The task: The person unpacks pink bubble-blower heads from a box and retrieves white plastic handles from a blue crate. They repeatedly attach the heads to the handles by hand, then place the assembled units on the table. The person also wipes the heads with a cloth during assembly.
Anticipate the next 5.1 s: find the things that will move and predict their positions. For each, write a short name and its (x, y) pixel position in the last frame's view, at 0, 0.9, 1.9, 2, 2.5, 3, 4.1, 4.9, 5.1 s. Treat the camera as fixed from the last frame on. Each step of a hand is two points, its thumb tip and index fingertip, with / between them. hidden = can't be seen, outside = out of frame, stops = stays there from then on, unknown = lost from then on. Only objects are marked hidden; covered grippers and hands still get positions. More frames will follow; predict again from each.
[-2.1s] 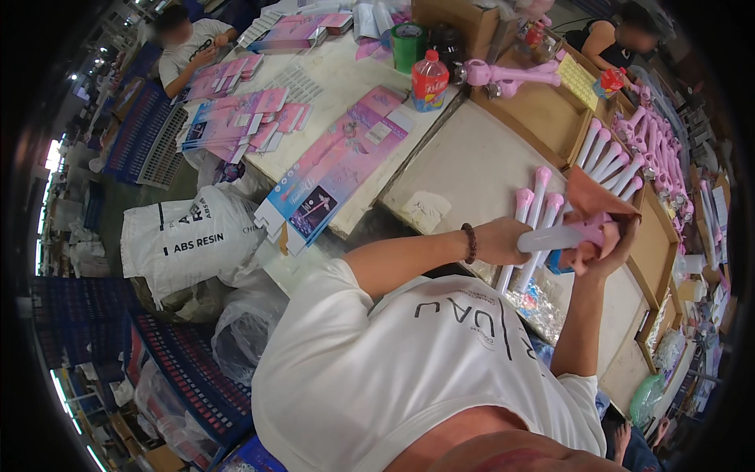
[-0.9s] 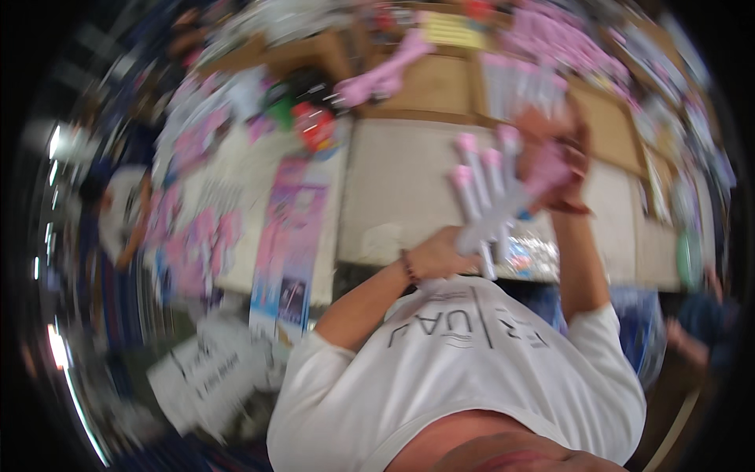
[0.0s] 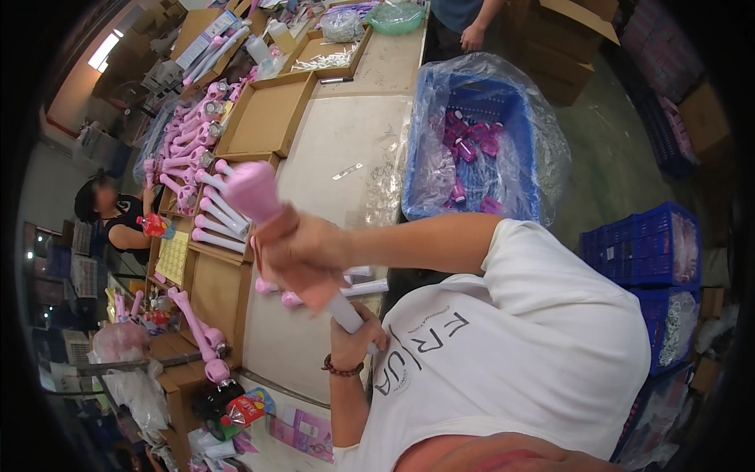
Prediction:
orange-brown wiping cloth: (297, 262) (369, 307) (313, 241) (278, 216) (349, 265) (429, 275) (467, 254) (420, 256) (426, 238)
white bubble wand with pink head: (309, 267) (303, 365) (261, 215) (241, 199) (221, 206) stops
white bubble wand with pink head: (336, 291) (336, 291) (336, 291) (336, 291) (336, 291) (336, 291) (429, 285) (397, 289) (403, 274)
left hand: (370, 320)/(363, 318) (252, 385)/(244, 377) (315, 315)/(311, 312) (325, 328)/(322, 325) (337, 335)/(338, 331) (333, 291)/(347, 297) (440, 297)/(427, 292) (402, 294)/(388, 290) (408, 282)/(393, 278)
right hand: (264, 272)/(260, 267) (346, 314)/(341, 313) (290, 238)/(302, 240) (259, 217)/(273, 220) (331, 253)/(339, 258) (416, 252)/(414, 257) (467, 267)/(464, 261) (413, 265)/(407, 255) (412, 246)/(407, 235)

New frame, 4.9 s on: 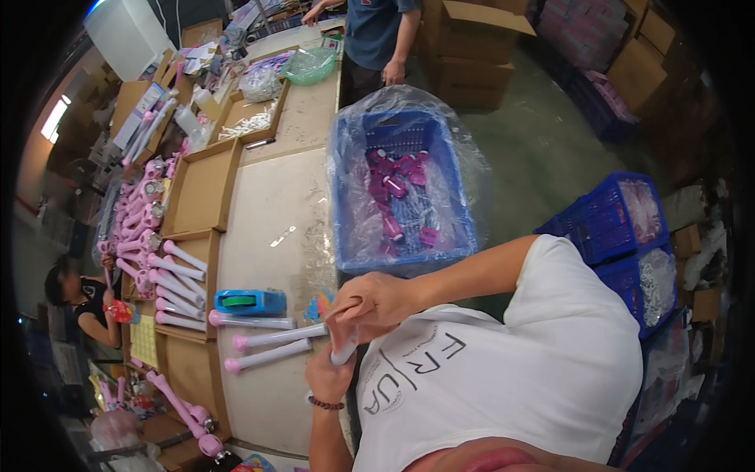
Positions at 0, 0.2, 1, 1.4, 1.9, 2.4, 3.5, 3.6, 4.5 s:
orange-brown wiping cloth: (352, 316) (351, 301) (317, 278) (362, 184) (350, 188) (312, 183) (309, 411) (311, 417) (309, 314)
white bubble wand with pink head: (343, 347) (344, 332) (328, 309) (364, 246) (356, 254) (346, 269) (263, 442) (263, 442) (308, 381)
left hand: (352, 349)/(339, 347) (355, 337)/(340, 335) (343, 310)/(324, 297) (376, 313)/(363, 307) (377, 295)/(362, 312) (390, 310)/(378, 311) (263, 436)/(253, 424) (251, 438)/(248, 428) (309, 360)/(288, 363)
right hand: (347, 326)/(340, 318) (339, 312)/(332, 301) (320, 257)/(309, 264) (368, 207)/(343, 175) (351, 192)/(329, 181) (311, 166)/(290, 183) (304, 420)/(300, 411) (313, 421)/(304, 411) (300, 321)/(308, 326)

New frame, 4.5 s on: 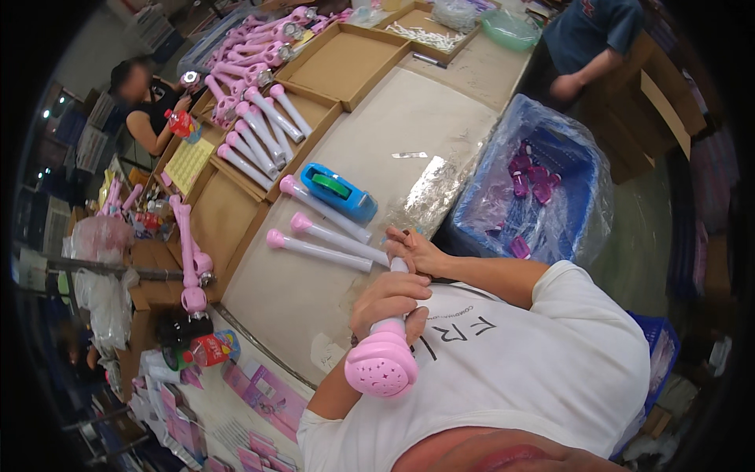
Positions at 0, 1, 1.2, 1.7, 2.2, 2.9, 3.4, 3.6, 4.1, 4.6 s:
orange-brown wiping cloth: (399, 244) (408, 258) (415, 253) (412, 270) (362, 314) (315, 184) (298, 179) (294, 278) (300, 316) (270, 324)
white bubble wand with pink head: (390, 319) (371, 299) (314, 295) (342, 277) (309, 293) (245, 156) stops
white bubble wand with pink head: (320, 251) (320, 251) (320, 251) (320, 251) (320, 251) (320, 251) (299, 268) (322, 329) (300, 369) (297, 332)
left hand: (428, 308)/(415, 302) (406, 304)/(401, 291) (338, 289)/(331, 280) (352, 283)/(339, 276) (321, 299)/(329, 293) (319, 251)/(318, 260) (305, 258)/(304, 263) (337, 313)/(340, 320) (314, 359)/(305, 353) (309, 336)/(296, 326)
right hand: (388, 246)/(388, 254) (394, 268)/(399, 269) (404, 252)/(402, 252) (401, 260)/(404, 260) (358, 322)/(370, 312) (306, 181)/(308, 181) (295, 184)/(296, 187) (319, 284)/(289, 280) (274, 307)/(290, 311) (276, 335)/(259, 306)

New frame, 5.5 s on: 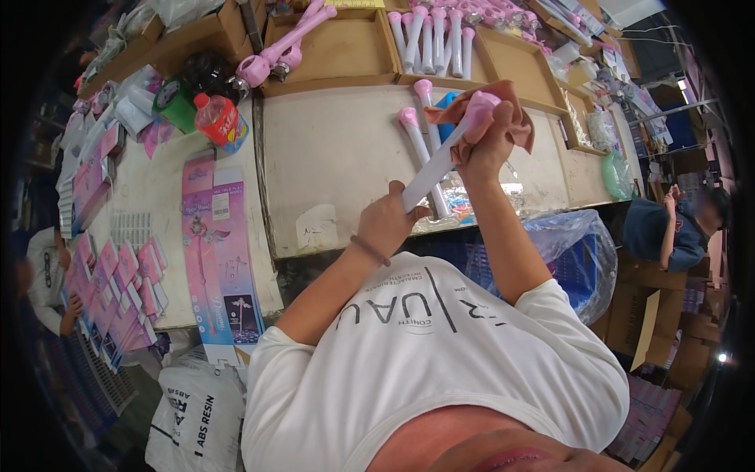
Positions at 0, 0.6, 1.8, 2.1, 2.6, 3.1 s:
orange-brown wiping cloth: (490, 118) (475, 153) (483, 249) (471, 228) (461, 233) (500, 115)
white bubble wand with pink head: (442, 159) (462, 151) (438, 187) (425, 236) (411, 171) (473, 61)
left hand: (428, 211)/(399, 199) (439, 228)/(432, 223) (468, 180)/(480, 164) (507, 247)/(528, 227) (435, 155)/(430, 149) (419, 180)/(396, 171)
right hand: (514, 101)/(478, 104) (467, 129)/(457, 133) (466, 250)/(457, 243) (467, 204)/(453, 224) (454, 236)/(450, 229) (496, 98)/(490, 109)

